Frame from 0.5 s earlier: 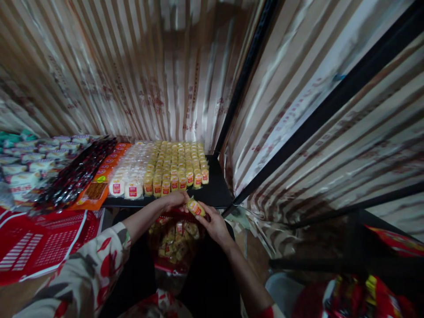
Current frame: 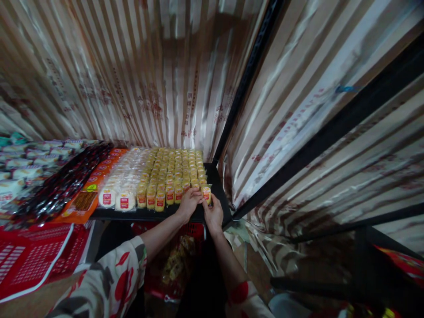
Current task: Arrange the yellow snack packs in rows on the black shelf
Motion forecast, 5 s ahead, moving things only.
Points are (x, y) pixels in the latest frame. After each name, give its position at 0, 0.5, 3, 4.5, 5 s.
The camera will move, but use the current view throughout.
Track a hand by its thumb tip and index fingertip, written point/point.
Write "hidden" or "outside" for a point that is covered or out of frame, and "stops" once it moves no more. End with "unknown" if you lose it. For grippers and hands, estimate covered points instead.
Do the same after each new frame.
yellow snack pack with red label: hidden hidden hidden (204, 187) (209, 161)
left hand: (201, 196)/(201, 192) (194, 201)/(198, 195) (155, 245)/(164, 236) (194, 193)/(201, 189) (201, 162)/(203, 153)
right hand: (205, 199)/(209, 193) (204, 193)/(211, 188) (169, 229)/(167, 231) (213, 187)/(212, 184) (214, 165)/(219, 160)

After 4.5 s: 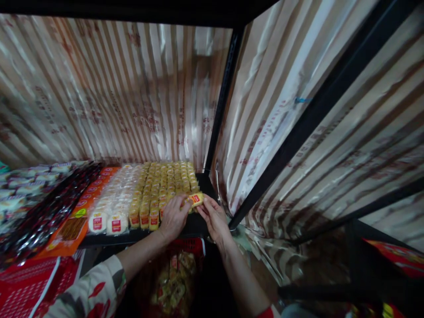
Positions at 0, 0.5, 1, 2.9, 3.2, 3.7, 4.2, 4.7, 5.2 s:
yellow snack pack with red label: (195, 200) (198, 173) (202, 163) (195, 169) (195, 169) (195, 169) (195, 169) (195, 169) hidden
yellow snack pack with red label: hidden hidden hidden hidden hidden (187, 218) (188, 224) (202, 193) (203, 172)
left hand: (186, 207)/(193, 202) (191, 174)/(193, 166) (197, 159)/(201, 155) (200, 198)/(208, 196) (183, 235)/(189, 222) (169, 268)/(178, 262) (184, 233)/(190, 225) (198, 191)/(202, 185) (195, 170)/(201, 168)
right hand: (204, 199)/(203, 196) (204, 177)/(208, 170) (204, 169)/(207, 165) unknown

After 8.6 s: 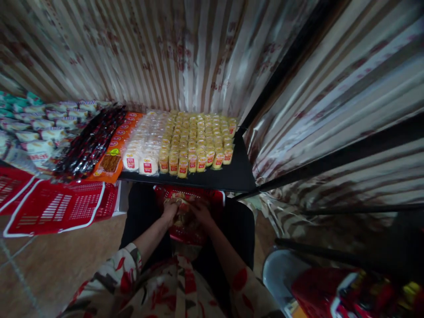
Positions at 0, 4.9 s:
yellow snack pack with red label: (182, 204) (235, 132)

